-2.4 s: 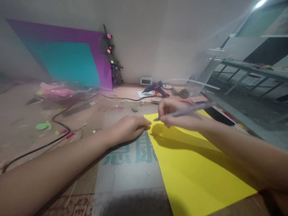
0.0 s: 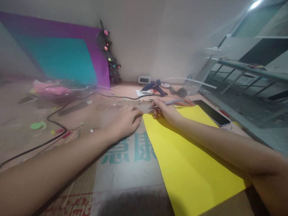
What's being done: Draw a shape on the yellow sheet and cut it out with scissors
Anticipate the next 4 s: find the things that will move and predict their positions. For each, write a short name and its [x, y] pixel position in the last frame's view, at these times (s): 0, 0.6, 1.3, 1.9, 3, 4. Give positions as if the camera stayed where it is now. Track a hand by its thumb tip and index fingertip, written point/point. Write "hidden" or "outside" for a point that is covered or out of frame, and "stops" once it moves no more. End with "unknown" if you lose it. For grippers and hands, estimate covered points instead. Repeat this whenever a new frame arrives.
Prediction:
purple pen: [166, 104] [160, 107] [157, 109] [158, 109] [163, 106] [163, 106]
right hand: [152, 100]/[153, 106] [142, 108]/[150, 108] [140, 112]/[149, 112] [140, 112]/[150, 112] [150, 109]/[155, 109] [151, 112]/[156, 111]

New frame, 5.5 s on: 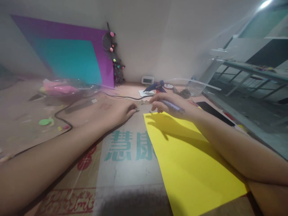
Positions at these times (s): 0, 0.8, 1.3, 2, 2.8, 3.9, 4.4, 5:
purple pen: [170, 105] [166, 117] [160, 119] [157, 120] [156, 120] [166, 107] [159, 107] [158, 108]
small round gray eraser: [136, 109] hidden hidden hidden hidden [148, 111] [146, 109] [146, 109]
left hand: [136, 110]/[137, 110] [150, 129]/[148, 127] [149, 130]/[148, 128] [148, 128]/[148, 127] [147, 128]/[148, 131] [145, 127]/[149, 127] [141, 122]/[145, 123] [142, 122]/[145, 122]
right hand: [153, 104]/[151, 105] [158, 118]/[157, 118] [153, 116]/[151, 118] [152, 115]/[150, 117] [147, 115]/[145, 117] [152, 107]/[149, 108] [149, 112]/[150, 113] [147, 112]/[148, 114]

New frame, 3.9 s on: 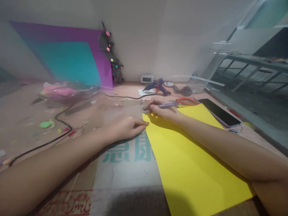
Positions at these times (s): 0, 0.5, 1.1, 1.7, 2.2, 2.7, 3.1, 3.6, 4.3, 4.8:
purple pen: [165, 106] [158, 106] [157, 107] [158, 106] [158, 106] [158, 106] [160, 105] [161, 104] stops
left hand: [144, 127]/[149, 127] [140, 122]/[145, 122] stops
right hand: [150, 106]/[148, 107] [147, 111]/[149, 112] [146, 112]/[147, 113] [147, 112]/[148, 113] [146, 112]/[148, 113] [147, 113]/[148, 113] [149, 112]/[151, 112] [150, 112]/[151, 113] stops

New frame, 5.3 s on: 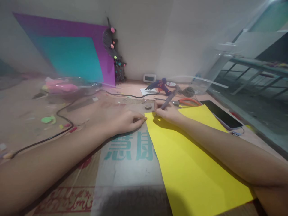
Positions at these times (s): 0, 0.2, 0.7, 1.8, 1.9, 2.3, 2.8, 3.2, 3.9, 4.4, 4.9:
purple pen: [167, 102] [167, 102] [177, 101] [175, 109] [175, 109] [176, 109] [177, 112] [177, 112] [178, 117] [176, 123] [174, 125]
right hand: [157, 112]/[159, 112] [158, 112]/[159, 113] [160, 108]/[158, 107] [162, 115]/[164, 116] [162, 114]/[163, 115] [163, 115]/[165, 116] [165, 119]/[166, 120] [164, 118]/[166, 119] [163, 126]/[166, 127] [160, 133]/[163, 133] [157, 133]/[159, 134]

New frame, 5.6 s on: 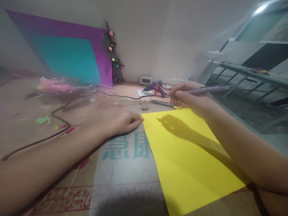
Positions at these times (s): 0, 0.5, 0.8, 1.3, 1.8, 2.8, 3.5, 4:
purple pen: [202, 91] [161, 108] [150, 107] [172, 101] [160, 137] [162, 122] [163, 124] [162, 119]
yellow paper sheet: [190, 155] [185, 147] [181, 145] stops
small round gray eraser: [145, 107] [145, 107] [143, 107] [159, 100] [146, 134] [153, 118] stops
left hand: [140, 120]/[143, 120] [165, 176]/[162, 157] [162, 165]/[162, 148] [162, 165]/[160, 148] [162, 164]/[158, 149] [161, 163]/[161, 146] [162, 161]/[159, 142] [161, 162]/[161, 139]
right hand: [173, 91]/[170, 94] [155, 107]/[149, 103] [143, 106]/[142, 105] [158, 101]/[156, 99] [151, 131]/[147, 134] [157, 121]/[152, 123] [155, 119]/[152, 121] [154, 116]/[152, 119]

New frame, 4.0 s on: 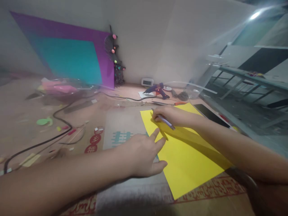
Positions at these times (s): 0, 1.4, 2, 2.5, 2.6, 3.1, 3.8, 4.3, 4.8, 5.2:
purple pen: [164, 121] [149, 112] [148, 113] [154, 97] [154, 96] [162, 104] [170, 103] [170, 104] [171, 108] [163, 106]
yellow paper sheet: [183, 145] [181, 140] [181, 141] [185, 150] [187, 150] [186, 148] [189, 149] stops
small round gray eraser: [155, 119] hidden hidden [139, 102] stops
left hand: [164, 163]/[163, 141] [165, 162]/[163, 142] [163, 163]/[161, 145] [160, 159]/[159, 148] [161, 159]/[159, 148] [161, 154]/[161, 143] [165, 155]/[169, 150] [165, 169]/[168, 156] [141, 116]/[143, 110] [141, 117]/[143, 114]
right hand: [156, 118]/[153, 121] [144, 112]/[141, 115] [140, 113]/[138, 115] [144, 94]/[142, 96] [153, 91]/[145, 100] [166, 96]/[160, 100] [171, 93]/[164, 101] [171, 93]/[163, 101] [156, 105]/[155, 108] [152, 112]/[152, 111]

